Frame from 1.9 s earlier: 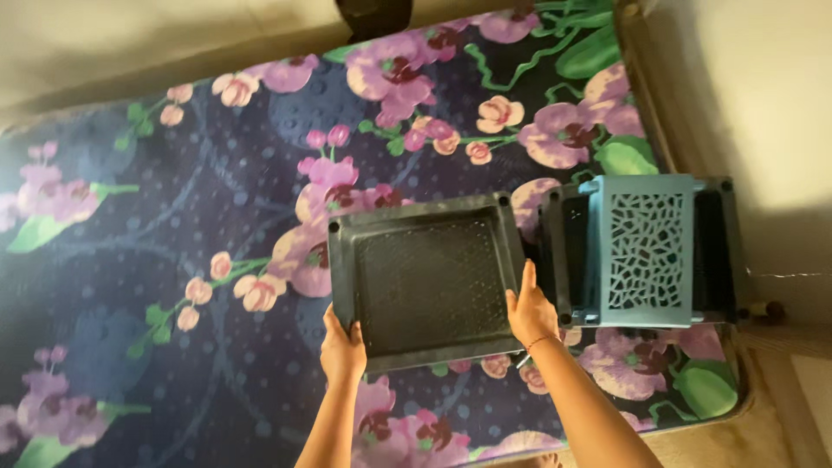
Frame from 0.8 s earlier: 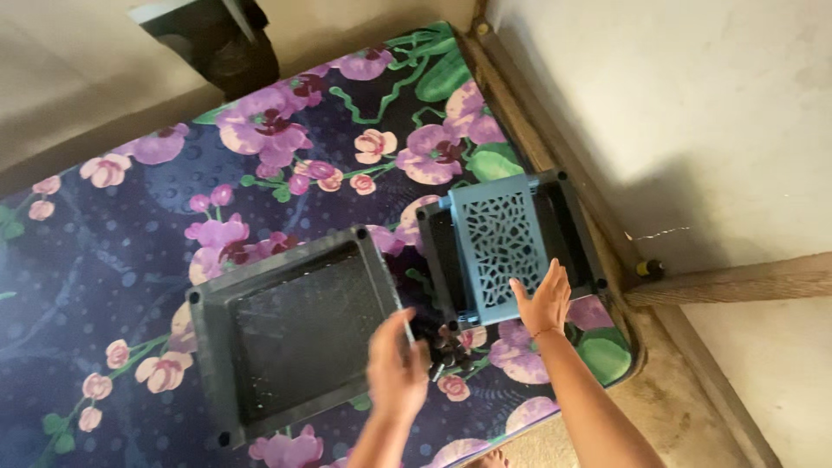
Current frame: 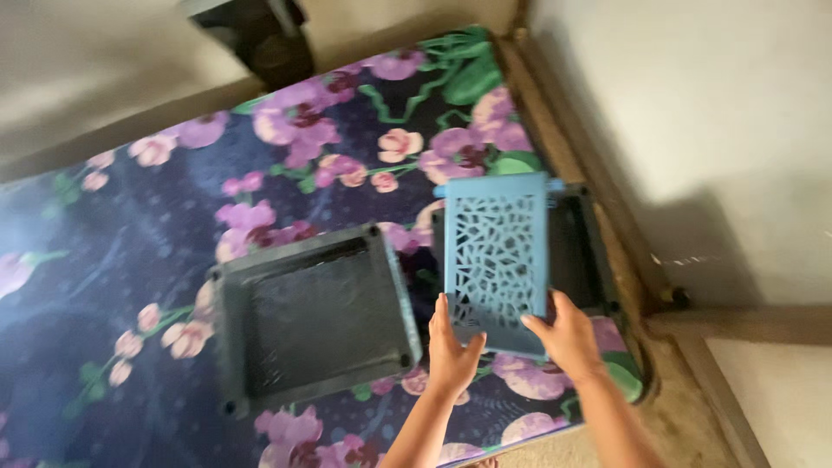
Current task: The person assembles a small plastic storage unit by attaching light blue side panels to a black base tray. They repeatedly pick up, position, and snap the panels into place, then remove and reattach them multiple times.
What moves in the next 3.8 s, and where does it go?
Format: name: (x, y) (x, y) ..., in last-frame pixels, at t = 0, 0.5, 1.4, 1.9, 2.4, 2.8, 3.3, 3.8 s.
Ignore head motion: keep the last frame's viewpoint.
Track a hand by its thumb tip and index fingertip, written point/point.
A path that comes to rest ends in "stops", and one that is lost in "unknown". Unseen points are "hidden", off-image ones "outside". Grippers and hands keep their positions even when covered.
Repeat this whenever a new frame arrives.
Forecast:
light blue lattice side panel: (495, 264) (232, 353) (210, 337) (216, 330) (218, 334) (221, 335) (230, 345) (238, 370)
left hand: (479, 336)/(440, 296) (294, 423)/(234, 396) (256, 406)/(254, 398) (263, 405)/(266, 406) (266, 407)/(268, 405) (280, 413)/(277, 402) (290, 419)/(292, 406) (293, 417)/(294, 406)
right hand: (527, 319)/(542, 294) (268, 408)/(287, 371) (243, 321)/(256, 307) (241, 317)/(249, 305) (242, 322)/(256, 312) (252, 385)/(258, 336) (260, 411)/(263, 342) (267, 284)/(262, 281)

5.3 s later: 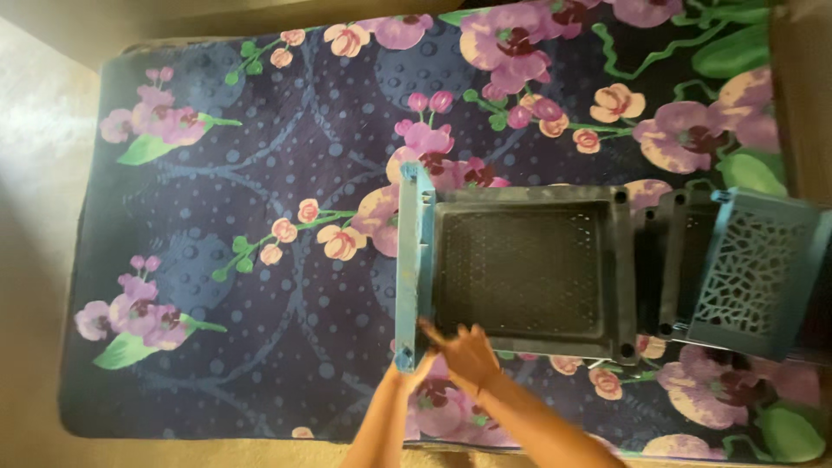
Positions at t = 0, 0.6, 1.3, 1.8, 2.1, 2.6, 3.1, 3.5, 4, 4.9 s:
light blue lattice side panel: (415, 266) (404, 264) (444, 258) stops
light blue lattice side panel: (757, 274) (757, 274) (757, 274) (728, 279) (768, 283) (725, 279) (701, 275) (701, 263) (665, 262) (655, 266)
left hand: (434, 352)/(434, 345) (424, 340)/(418, 333) (587, 382)/(582, 357) (686, 347)/(664, 304) (703, 351)/(685, 304) (640, 337)/(634, 311) (626, 344)/(620, 328) (624, 346)/(619, 326) (615, 344)/(606, 317) (622, 299)/(624, 255)
right hand: (453, 347)/(420, 314) (484, 375)/(478, 332) (752, 339)/(794, 326) (732, 333)/(759, 322) (783, 343)/(793, 332) (766, 345)/(765, 317) (749, 330)/(757, 304) (755, 325)/(781, 266) (687, 331)/(721, 263) (671, 333)/(688, 258)

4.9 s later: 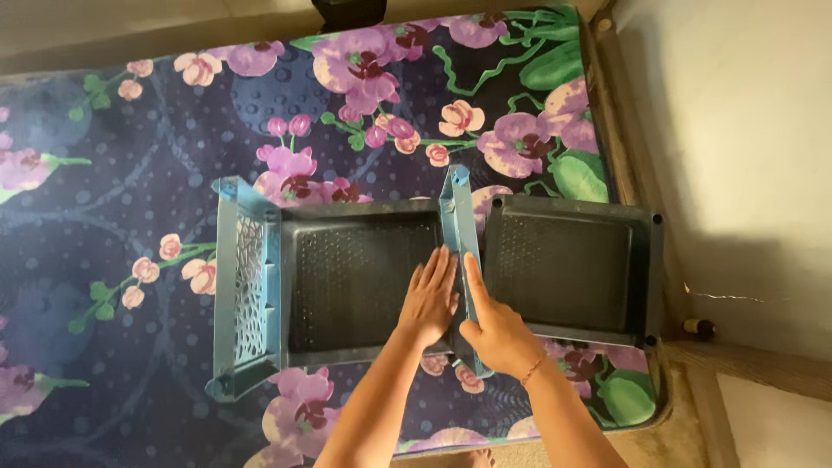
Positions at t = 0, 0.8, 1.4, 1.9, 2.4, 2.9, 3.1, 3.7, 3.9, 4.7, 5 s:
light blue lattice side panel: (247, 289) (247, 289) (247, 289) (247, 289) (263, 298) (264, 295) (266, 291) (239, 275) stops
light blue lattice side panel: (462, 264) (471, 270) (467, 271) (471, 267) (464, 279) (453, 281) (450, 275) stops
black perforated plastic tray: (572, 270) (572, 270) (572, 270) (572, 270) (572, 270) (572, 270) (572, 270) (572, 270) (572, 270) (560, 262) (601, 257)
left hand: (455, 296)/(449, 255) (458, 264)/(449, 213) (462, 328)/(445, 295) (453, 319)/(435, 285) (275, 309)/(224, 271) (261, 311)/(230, 268) (263, 310)/(232, 268) (303, 297)/(256, 264) (436, 350)/(428, 310) (488, 306)/(469, 284) (519, 303)/(503, 271)
right hand: (469, 325)/(477, 255) (479, 327)/(482, 257) (479, 321)/(486, 252) (481, 321)/(489, 256) (468, 327)/(477, 263) (443, 312)/(464, 257) (425, 307)/(468, 257) (460, 311)/(499, 265) (544, 320)/(592, 290) (620, 319)/(642, 312) (663, 330)/(683, 319)

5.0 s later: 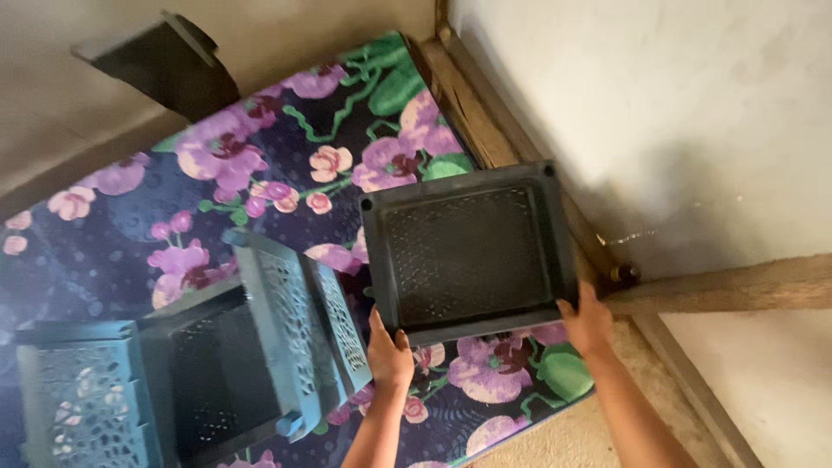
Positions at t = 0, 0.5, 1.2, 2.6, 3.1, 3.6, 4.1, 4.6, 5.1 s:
black perforated plastic tray: (468, 254) (386, 295) (174, 386) (213, 377) (193, 382) (195, 380) (191, 394) (176, 384) (198, 397)
left hand: (399, 331)/(372, 305) (258, 452)/(194, 413) outside outside outside outside outside (71, 464)/outside (82, 412)/outside
right hand: (561, 301)/(578, 282) (538, 358)/(572, 321) (315, 393)/(335, 360) (335, 381)/(354, 362) (320, 397)/(309, 348) (301, 374)/(292, 325) (314, 372)/(300, 320) (234, 304)/(235, 239) (272, 310)/(263, 255)

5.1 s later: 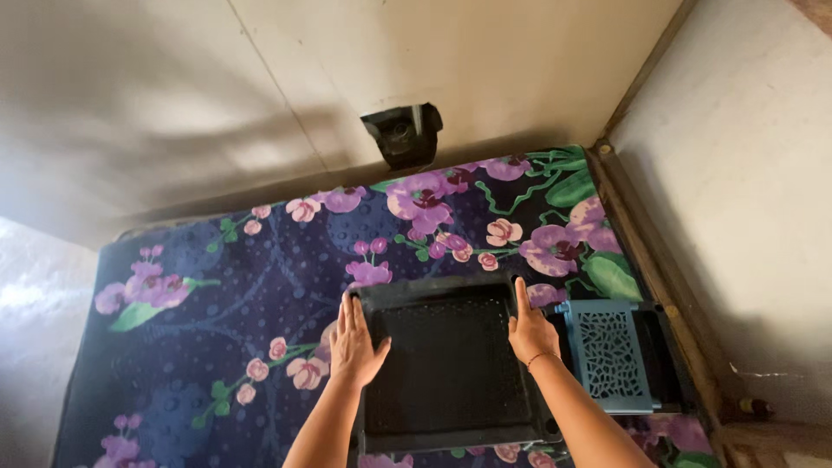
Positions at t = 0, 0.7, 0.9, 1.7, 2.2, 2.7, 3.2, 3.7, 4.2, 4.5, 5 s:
black plastic base tray unit: hidden hidden hidden (434, 356) (437, 386) (428, 400) (450, 396) hidden hidden hidden (458, 400)
light blue lattice side panel: hidden hidden hidden hidden (375, 401) (367, 417) (365, 412) hidden hidden hidden (385, 410)
black perforated plastic tray: (450, 364) (441, 362) (446, 376) (437, 453) outside outside outside (487, 462) (454, 386) (458, 355) (444, 300)
left hand: (387, 343)/(350, 298) (381, 336)/(351, 306) (373, 359)/(339, 341) (542, 362)/(509, 344) (568, 424)/(519, 417) (564, 416)/(531, 398) (376, 423)/(348, 407) (369, 401)/(358, 386) (379, 465)/(351, 433) (406, 432)/(364, 387) (380, 382)/(360, 346)
right hand: (511, 319)/(523, 277) (514, 316)/(525, 274) (523, 329)/(536, 287) (536, 413)/(553, 377) (517, 390)/(519, 378) (554, 382)/(533, 387) (550, 399)/(543, 398) (544, 352)/(540, 356) (538, 376)/(558, 332) (540, 454)/(552, 393) (537, 350)/(542, 317)

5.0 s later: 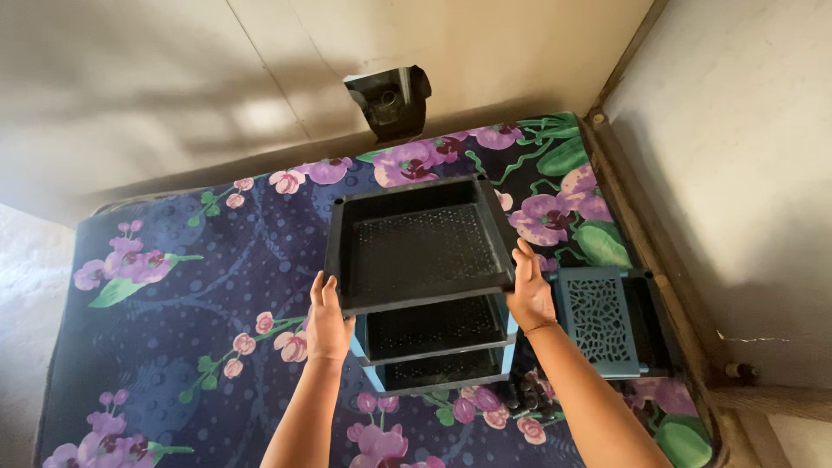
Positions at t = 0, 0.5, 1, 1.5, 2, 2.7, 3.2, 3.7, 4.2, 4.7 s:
black plastic base tray unit: (432, 333) (436, 340) (446, 357) hidden hidden hidden hidden hidden hidden hidden
light blue lattice side panel: (356, 341) (363, 350) (365, 361) hidden hidden hidden hidden hidden hidden hidden
light blue lattice side panel: (510, 320) (511, 331) (504, 304) (498, 277) stops
black perforated plastic tray: (421, 244) (424, 256) (423, 268) (404, 273) stops
light blue lattice side panel: (598, 321) (598, 321) (598, 321) (598, 321) (609, 286) (614, 281) (603, 279) (431, 273) (359, 281) (360, 274)
left hand: (353, 316)/(332, 278) (367, 340)/(339, 290) (370, 368)/(340, 309) (505, 313)/(475, 280) (602, 331)/(576, 317) (610, 330)/(582, 303) (592, 347)/(547, 307) (456, 391)/(389, 347) (368, 384)/(328, 349) (365, 378)/(334, 344)
right hand: (511, 285)/(516, 250) (511, 309)/(521, 272) (508, 339)/(528, 287) (529, 357)/(547, 302) (623, 327)/(655, 314) (631, 322)/(662, 307) (665, 344)/(691, 305) (508, 353)/(516, 297) (377, 349)/(394, 317) (369, 333)/(391, 304)

